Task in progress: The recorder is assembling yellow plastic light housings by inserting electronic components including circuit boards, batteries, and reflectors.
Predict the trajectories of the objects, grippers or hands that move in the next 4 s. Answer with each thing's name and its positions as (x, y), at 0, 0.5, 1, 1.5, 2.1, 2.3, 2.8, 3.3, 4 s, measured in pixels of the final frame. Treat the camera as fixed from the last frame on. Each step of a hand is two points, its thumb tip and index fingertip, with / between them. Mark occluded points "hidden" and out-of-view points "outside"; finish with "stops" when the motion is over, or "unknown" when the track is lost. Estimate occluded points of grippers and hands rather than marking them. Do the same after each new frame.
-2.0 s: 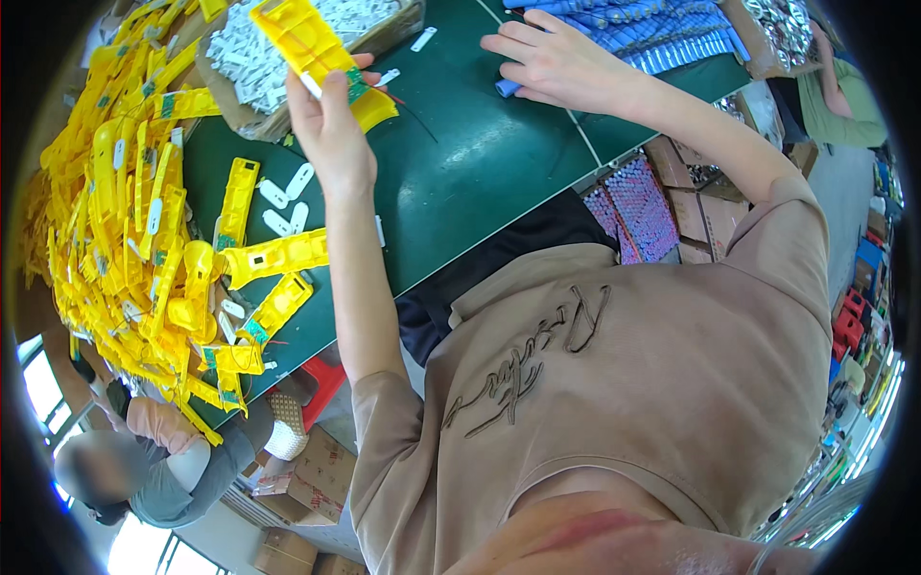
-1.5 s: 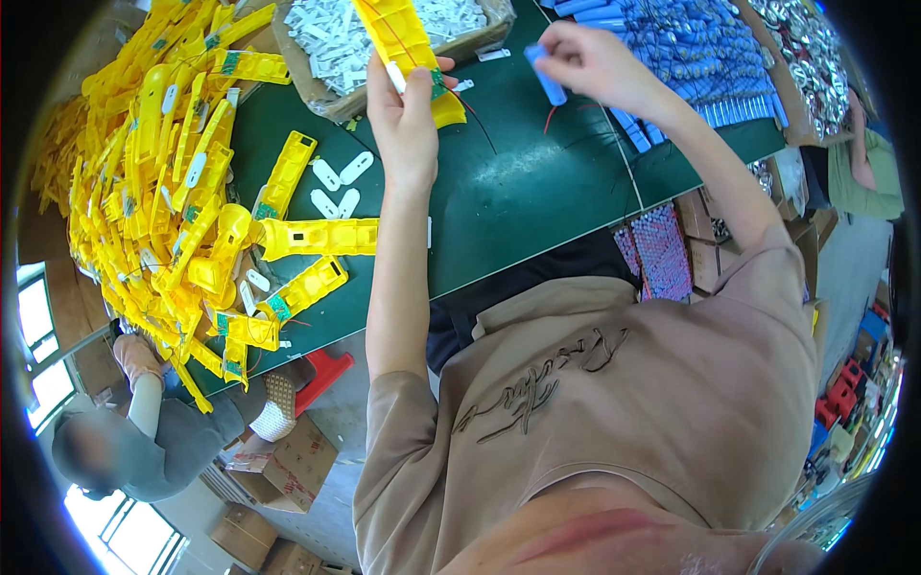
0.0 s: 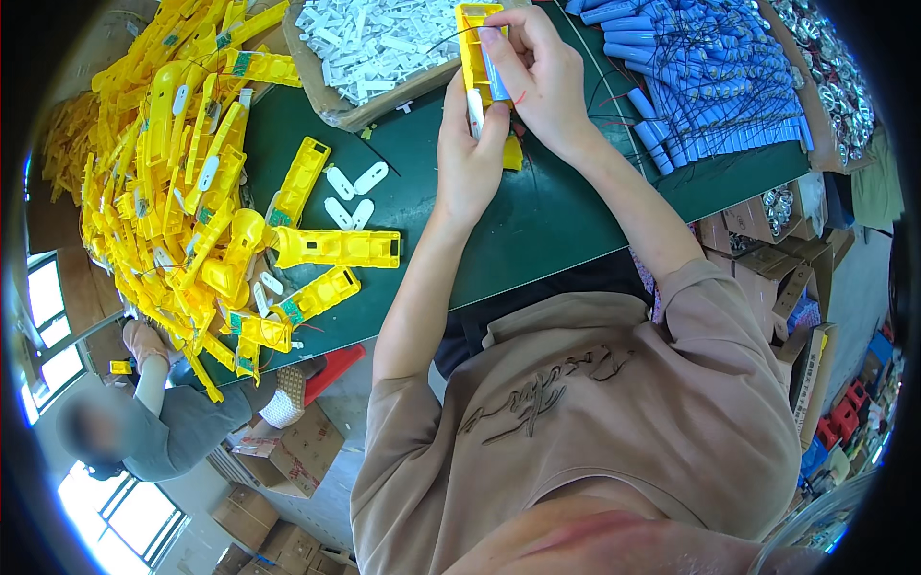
yellow plastic housing with circuit board: (484, 75) (470, 74) (368, 94) (384, 98) (423, 98) (432, 100) (449, 115) (418, 77) outside
blue cylindrical battery with wires: (497, 65) (477, 60) (357, 74) (380, 83) (427, 84) (437, 88) (451, 96) (413, 57) outside
small white plastic clip: hidden hidden hidden outside (442, 23) (431, 28) (438, 38) (380, 8) hidden
left hand: (498, 105)/(480, 61) (485, 96)/(463, 58) (376, 111)/(379, 85) (393, 125)/(388, 90) (429, 130)/(421, 87) (438, 130)/(425, 88) (445, 136)/(444, 95) (433, 147)/(385, 93) (244, 71)/(242, 36)
right hand: (491, 37)/(493, 25) (480, 29)/(480, 1) outside (457, 6)/outside (458, 22)/(453, 34) (445, 31)/(459, 34) (438, 40)/(429, 26) (401, 61)/outside outside

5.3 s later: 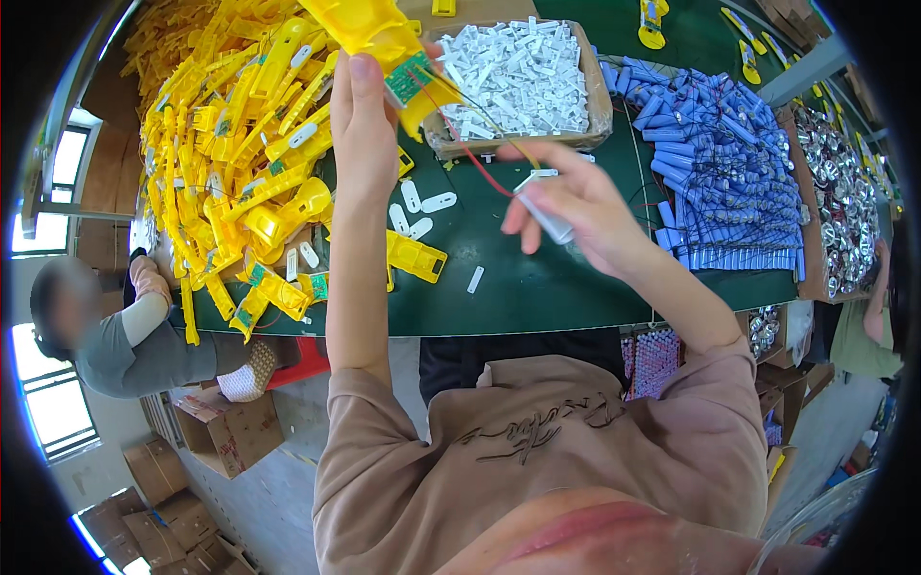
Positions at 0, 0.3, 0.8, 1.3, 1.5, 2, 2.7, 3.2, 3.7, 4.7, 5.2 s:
yellow plastic housing with circuit board: (381, 43) (440, 92) (543, 156) (534, 163) (551, 179) (537, 159) (519, 135) (512, 138) (491, 134) (496, 133) (510, 136)
white wired light module: (545, 211) (603, 82) (586, 140) (562, 109) (578, 130) (553, 101) hidden hidden hidden hidden hidden
blue cylindrical battery with wires: hidden hidden hidden hidden hidden hidden hidden hidden hidden (641, 113) (621, 132)
left hand: (347, 54)/(398, 30) (424, 106)/(455, 97) (529, 187)/(526, 146) (505, 169)/(530, 169) (511, 175)/(538, 186) (505, 159)/(517, 142) (499, 161)/(497, 127) (499, 161)/(496, 131) (501, 165)/(479, 130) (502, 166)/(491, 128) (512, 169)/(504, 130)
right hand: (534, 196)/(497, 183) (626, 79)/(575, 70) (589, 118)/(576, 140) (585, 121)/(554, 110) (562, 138)/(562, 117) (545, 143)/(549, 95) (539, 148)/(537, 137) (521, 161)/(529, 161) (505, 184)/(518, 183) (644, 125)/(652, 120) (627, 124)/(624, 114)

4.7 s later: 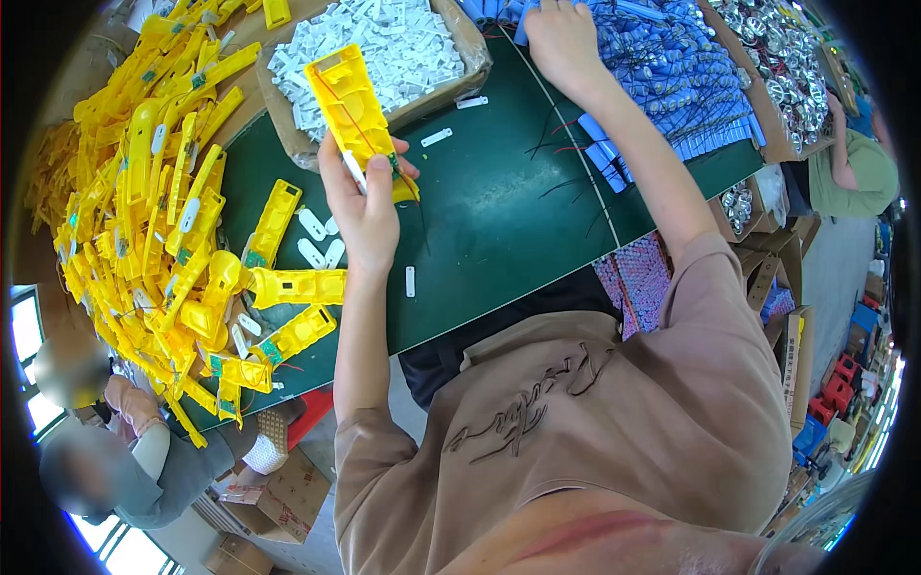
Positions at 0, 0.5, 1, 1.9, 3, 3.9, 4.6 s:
yellow plastic housing with circuit board: (360, 121) (377, 116) (381, 118) (392, 116) (375, 142) (349, 138) (393, 122)
blue cylindrical battery with wires: (524, 29) (510, 57) (498, 102) (458, 90) (360, 112) (332, 113) (397, 118)
left hand: (381, 153)/(353, 117) (393, 152)/(368, 113) (397, 148)/(374, 114) (406, 150)/(380, 109) (382, 143)/(378, 122) (350, 140)/(350, 125) (409, 155)/(379, 122)
right hand: (532, 39)/(539, 32) (512, 46)/(506, 37) (523, 106)/(511, 96) (463, 110)/(451, 52) (355, 140)/(340, 86) (392, 53)/(400, 43) (424, 58)/(408, 58)

